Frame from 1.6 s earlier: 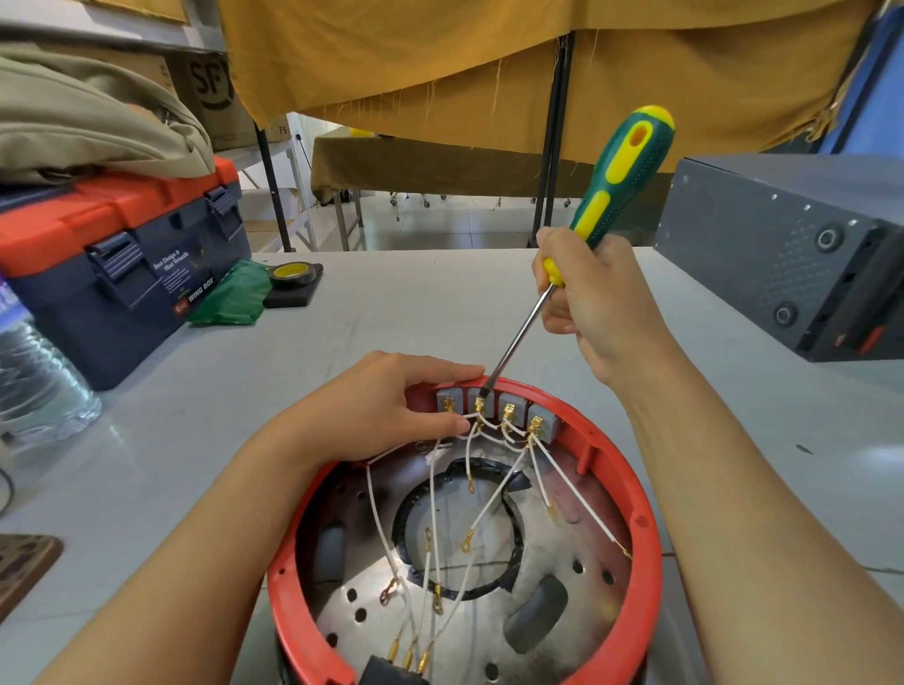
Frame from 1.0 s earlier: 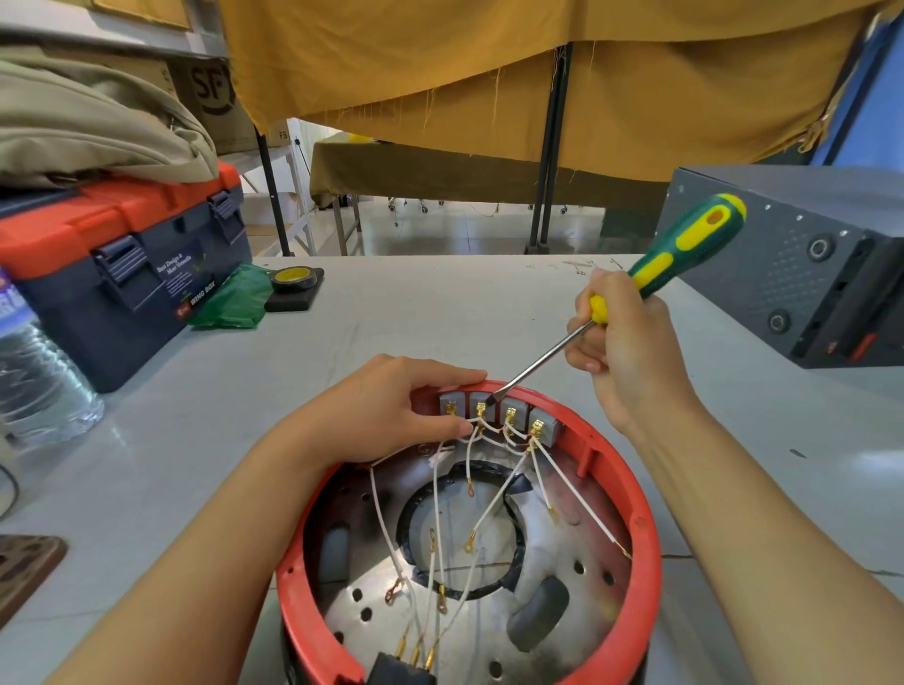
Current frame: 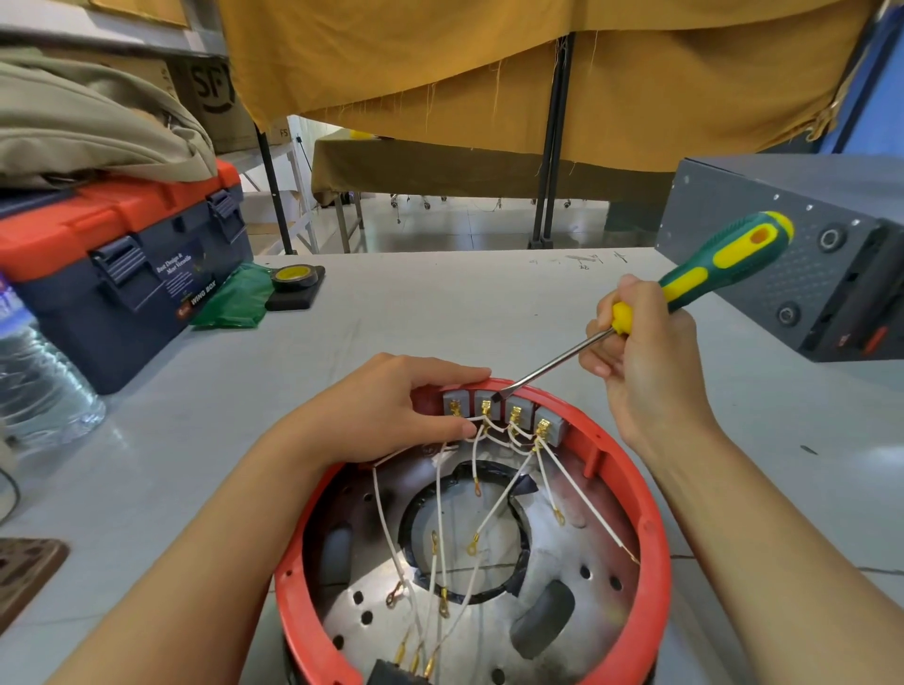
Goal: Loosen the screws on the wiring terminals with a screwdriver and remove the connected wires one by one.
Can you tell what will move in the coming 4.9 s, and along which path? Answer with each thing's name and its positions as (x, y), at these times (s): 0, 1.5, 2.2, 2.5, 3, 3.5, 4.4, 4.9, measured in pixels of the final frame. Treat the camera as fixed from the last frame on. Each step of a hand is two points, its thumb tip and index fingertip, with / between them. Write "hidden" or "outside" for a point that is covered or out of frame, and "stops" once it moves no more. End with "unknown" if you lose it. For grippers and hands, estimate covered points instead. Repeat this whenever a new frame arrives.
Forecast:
green and yellow screwdriver: (643, 306) (643, 318) (627, 322) (652, 320) (665, 310) (711, 328) (691, 343) (686, 349)
round red appliance base with wiring: (472, 551) (469, 553) (473, 551) (471, 552) (464, 547) (418, 522) (423, 532) (423, 530)
left hand: (475, 424)/(497, 366) (475, 422)/(496, 365) (478, 430)/(499, 365) (457, 416)/(475, 366) (402, 388)/(439, 366) (460, 373)/(491, 335) (491, 437)/(508, 362) (491, 440)/(507, 363)
right hand: (616, 284)/(607, 320) (610, 303)/(612, 333) (600, 299)/(603, 334) (625, 291)/(618, 325) (619, 282)/(618, 309) (648, 283)/(687, 340) (629, 315)/(658, 350) (631, 330)/(653, 362)

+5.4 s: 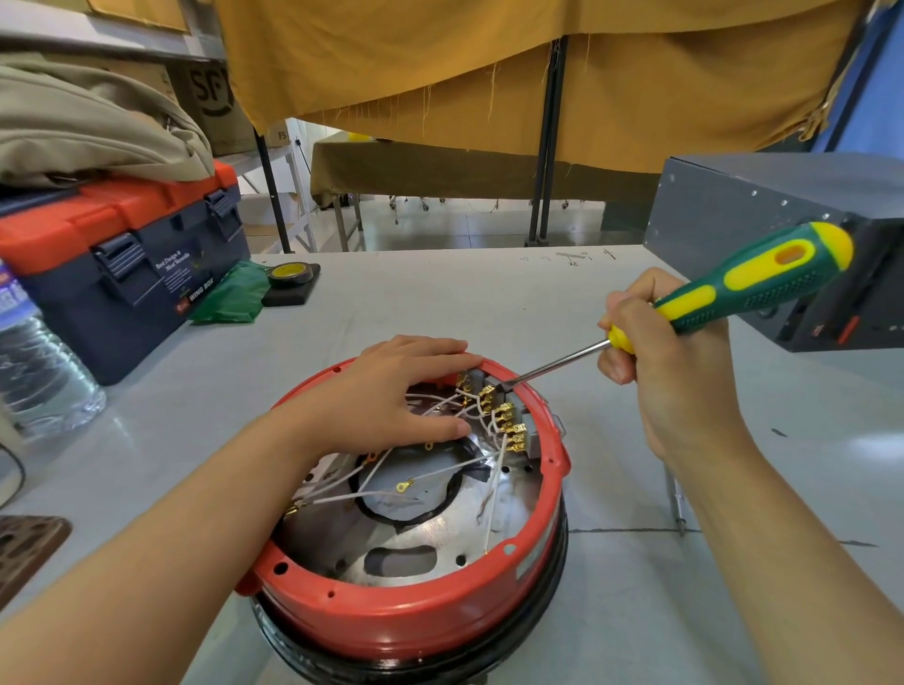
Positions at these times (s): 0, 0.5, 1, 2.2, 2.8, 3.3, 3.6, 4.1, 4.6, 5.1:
green and yellow screwdriver: (658, 319) (655, 321) (589, 344) (678, 317) (659, 319) (621, 341) (671, 319) stops
right hand: (606, 300)/(622, 333) (604, 298)/(621, 332) (546, 329)/(561, 357) (631, 296)/(646, 328) (615, 293)/(629, 329) (580, 320)/(594, 345) (629, 298)/(648, 330) (615, 292)/(627, 330) (619, 300)/(631, 334) (624, 297)/(636, 330)

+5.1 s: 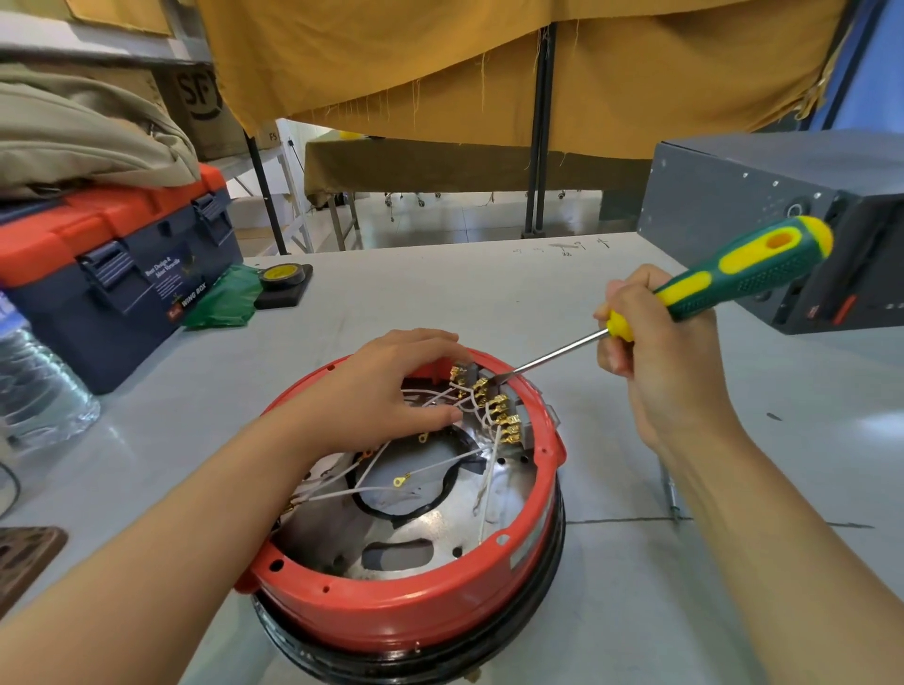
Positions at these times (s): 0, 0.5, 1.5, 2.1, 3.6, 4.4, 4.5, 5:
green and yellow screwdriver: (651, 308) (648, 305) (650, 309) (678, 298) (629, 263) (611, 241) (608, 241) (561, 223)
left hand: (463, 409)/(481, 358) (460, 382)/(460, 391) (467, 384)/(470, 392) (473, 387)/(475, 389) stops
right hand: (608, 286)/(620, 319) (600, 279)/(608, 317) (599, 285)/(611, 320) (629, 280)/(640, 309) (584, 256)/(604, 281) (569, 230)/(579, 251) (565, 232)/(574, 252) (523, 223)/(540, 243)

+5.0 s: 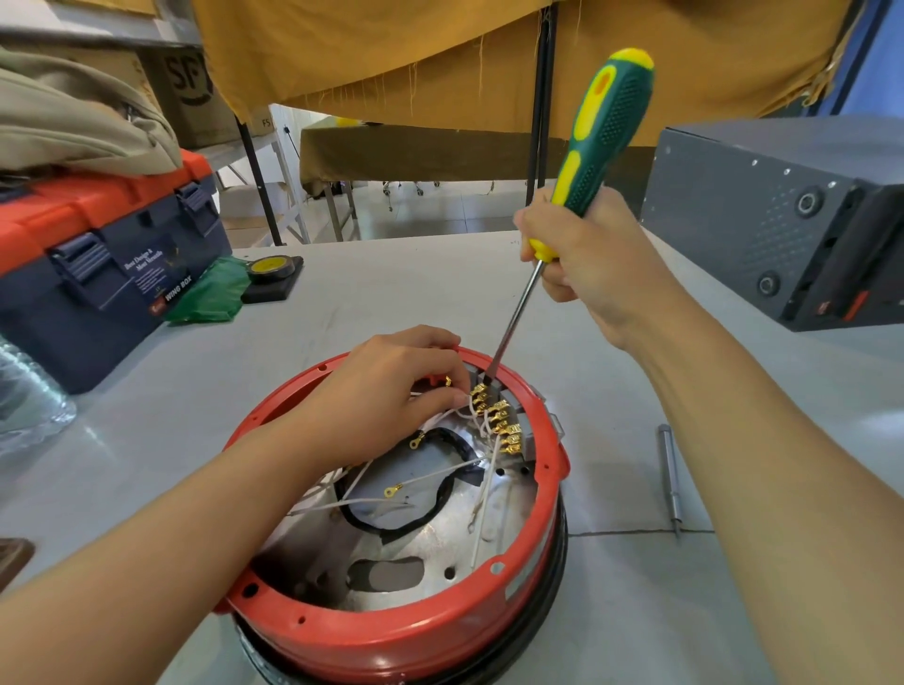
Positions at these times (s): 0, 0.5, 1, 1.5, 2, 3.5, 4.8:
green and yellow screwdriver: (558, 216) (589, 245) (598, 251) (607, 240) (623, 250) (580, 252) (570, 326)
left hand: (467, 392)/(468, 399) (468, 394)/(468, 401) (466, 393)/(467, 404) (466, 395)/(464, 404) (470, 394)/(468, 403) (506, 424)/(488, 343) (500, 428)/(488, 346)
right hand: (518, 215)/(535, 238) (552, 237)/(563, 263) (563, 240)/(567, 267) (563, 231)/(572, 262) (568, 241)/(584, 272) (517, 248)/(541, 291) (536, 306)/(547, 333)

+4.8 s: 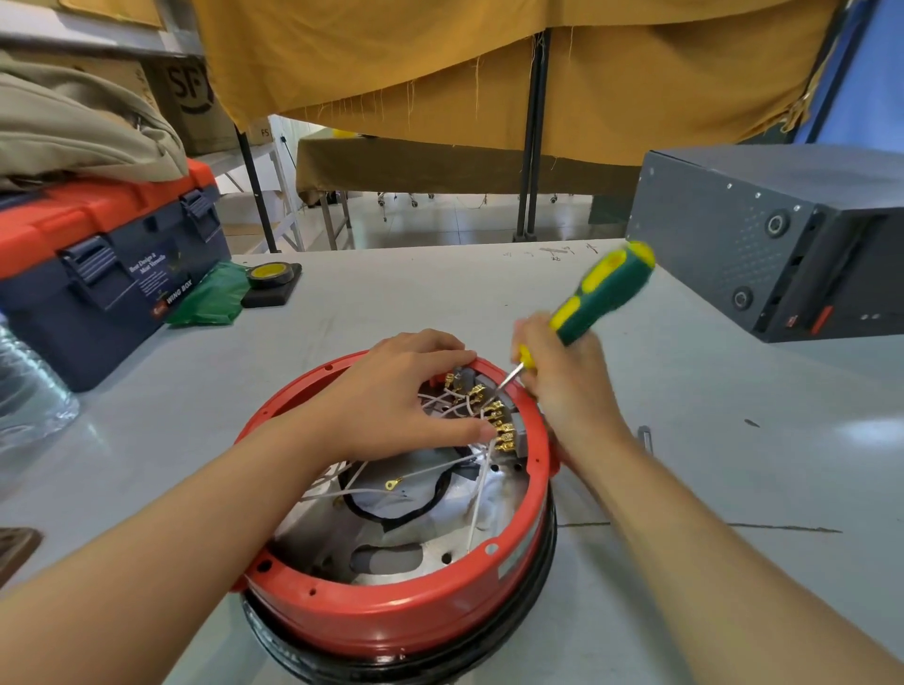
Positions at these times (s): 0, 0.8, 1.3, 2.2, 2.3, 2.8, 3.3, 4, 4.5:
green and yellow screwdriver: (558, 331) (625, 280) (585, 252) (599, 205) (604, 229) (660, 287) (625, 306) (604, 321) (612, 314)
round red appliance base with wiring: (394, 504) (394, 504) (396, 505) (397, 502) (397, 503) (385, 505) (366, 514) stops
left hand: (493, 424)/(482, 349) (489, 423)/(480, 347) (495, 425)/(480, 349) (490, 425)/(483, 346) (490, 426)/(483, 345) (473, 428)/(466, 347) (467, 414)/(472, 350) (461, 423)/(473, 346) (457, 425)/(469, 344)
right hand: (527, 312)/(537, 337) (576, 276)/(580, 308) (546, 256)/(557, 281) (557, 205)/(577, 232) (561, 227)/(576, 257) (612, 266)/(617, 308) (574, 293)/(583, 335) (535, 304)/(543, 355) (552, 305)/(566, 341)

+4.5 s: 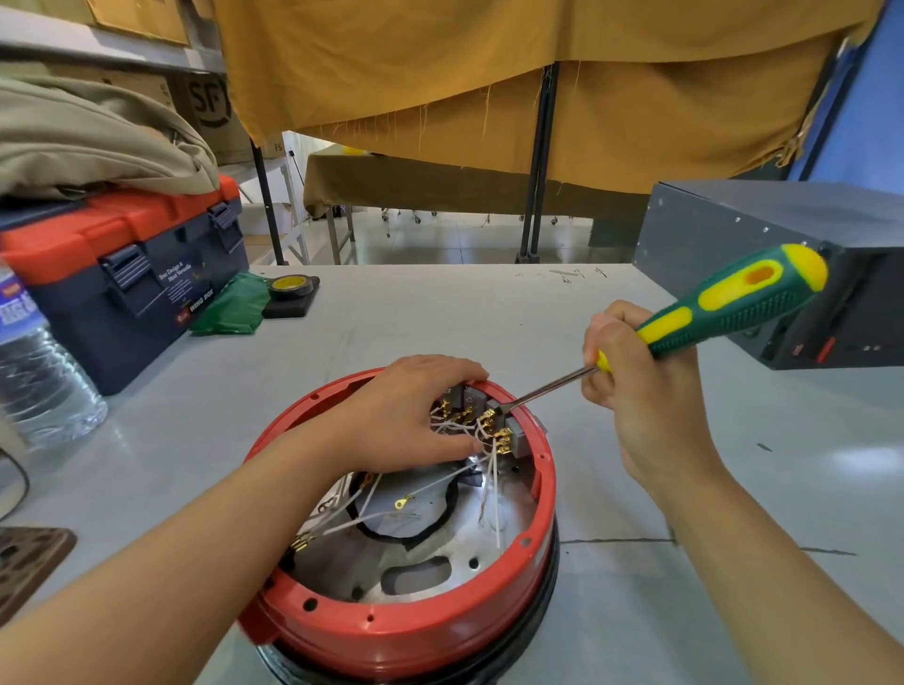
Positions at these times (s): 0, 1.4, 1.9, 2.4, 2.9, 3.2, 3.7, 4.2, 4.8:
green and yellow screwdriver: (647, 339) (667, 335) (646, 349) (649, 343) (656, 339) (652, 345) (647, 345) (685, 334) (685, 335)
round red appliance base with wiring: (400, 523) (401, 522) (400, 521) (400, 521) (401, 521) (400, 520) (401, 520) (401, 518) (418, 521)
left hand: (487, 439)/(497, 362) (490, 433)/(501, 366) (489, 433)/(502, 364) (492, 439)/(502, 367) (485, 431)/(481, 408) (481, 433)/(474, 432) (479, 434)/(465, 433) (498, 445)/(512, 374) (515, 428)/(498, 360)
right hand: (589, 329)/(602, 363) (617, 321)/(614, 357) (587, 332)/(587, 378) (585, 331)/(593, 372) (610, 333)/(616, 361) (610, 338)/(612, 364) (609, 331)/(609, 358) (639, 318)/(636, 354) (629, 320)/(636, 358)

